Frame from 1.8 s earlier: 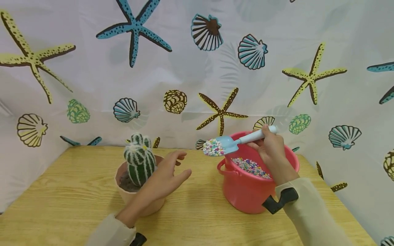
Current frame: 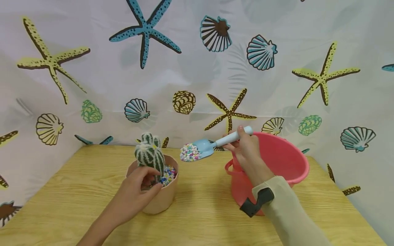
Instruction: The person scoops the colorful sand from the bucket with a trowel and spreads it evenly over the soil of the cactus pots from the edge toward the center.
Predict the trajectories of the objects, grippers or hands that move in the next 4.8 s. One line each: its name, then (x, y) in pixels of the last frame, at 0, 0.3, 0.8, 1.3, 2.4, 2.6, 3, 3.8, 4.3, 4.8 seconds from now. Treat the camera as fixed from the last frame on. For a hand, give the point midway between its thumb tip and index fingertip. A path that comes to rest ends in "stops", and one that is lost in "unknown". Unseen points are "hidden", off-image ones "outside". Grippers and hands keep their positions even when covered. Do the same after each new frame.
light blue trowel: (213, 146) (209, 146) (205, 148) (201, 151) (198, 154) (197, 155) (197, 155) (199, 154) (199, 152) (196, 149)
left hand: (155, 173) (144, 171) (134, 168) (136, 166) (138, 169) (141, 170) (142, 168) (141, 169) (148, 169) (143, 169)
right hand: (223, 127) (220, 127) (216, 128) (211, 130) (207, 132) (206, 133) (206, 133) (205, 132) (204, 128) (198, 123)

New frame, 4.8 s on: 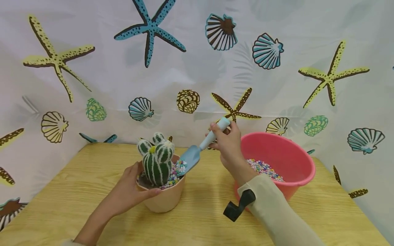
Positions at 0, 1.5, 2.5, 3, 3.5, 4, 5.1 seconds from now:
light blue trowel: (200, 148) (193, 144) (200, 145) (213, 139) (227, 136) (242, 135) (286, 143)
left hand: (146, 168) (146, 168) (145, 167) (141, 172) (144, 179) (160, 180) (208, 165)
right hand: (203, 122) (196, 120) (204, 120) (217, 116) (231, 113) (248, 112) (287, 119)

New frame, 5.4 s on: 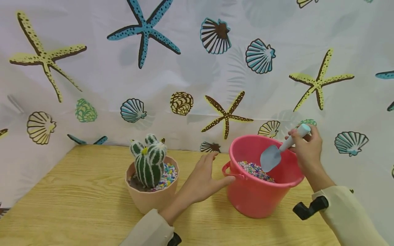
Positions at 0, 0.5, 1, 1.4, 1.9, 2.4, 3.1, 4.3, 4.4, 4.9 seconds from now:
light blue trowel: (280, 150) (277, 158) (278, 158) (260, 154) (271, 157) (258, 154) (267, 153) (267, 145) (266, 146) (250, 147)
left hand: (213, 159) (220, 156) (231, 157) (231, 157) (232, 156) (230, 157) (232, 156) (207, 165) (205, 166) (188, 173)
right hand: (273, 127) (264, 134) (268, 139) (255, 133) (260, 133) (255, 131) (270, 136) (273, 130) (272, 130) (258, 128)

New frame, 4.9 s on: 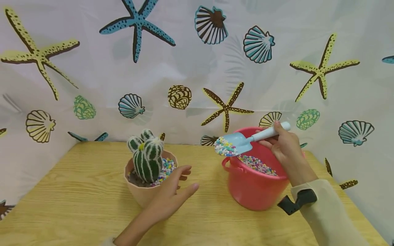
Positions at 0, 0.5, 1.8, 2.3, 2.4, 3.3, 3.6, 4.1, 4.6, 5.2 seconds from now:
light blue trowel: (249, 140) (237, 140) (209, 146) (203, 147) (202, 147) (203, 147) (203, 148) stops
left hand: (186, 168) (166, 176) (126, 167) (134, 163) (136, 164) (140, 168) (141, 170) (140, 170) (140, 169) (142, 168)
right hand: (257, 121) (247, 122) (220, 127) (214, 127) (214, 127) (215, 127) (214, 127) (213, 127) (211, 127) (207, 128)

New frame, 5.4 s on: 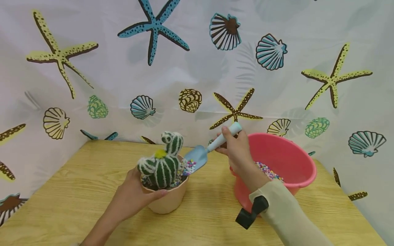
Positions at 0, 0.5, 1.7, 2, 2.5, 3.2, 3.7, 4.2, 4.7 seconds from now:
light blue trowel: (207, 150) (200, 145) (210, 143) (219, 141) (238, 141) (272, 138) (290, 143) (290, 148) (289, 151)
left hand: (151, 168) (152, 169) (144, 171) (142, 176) (150, 186) (183, 187) (198, 176) (208, 163) (225, 155)
right hand: (211, 128) (201, 122) (211, 120) (221, 118) (242, 117) (281, 116) (295, 121) (291, 125) (281, 126)

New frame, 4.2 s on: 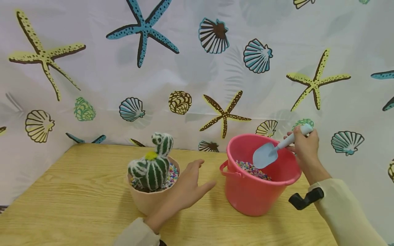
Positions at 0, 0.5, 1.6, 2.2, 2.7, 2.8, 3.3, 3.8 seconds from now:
light blue trowel: (277, 148) (276, 151) (268, 153) (256, 152) (261, 154) (258, 155) (259, 156) (259, 158)
left hand: (198, 164) (215, 156) (227, 154) (227, 156) (228, 155) stops
right hand: (278, 126) (269, 127) (253, 132) (254, 129) (252, 132) (251, 132) (257, 130) (258, 133)

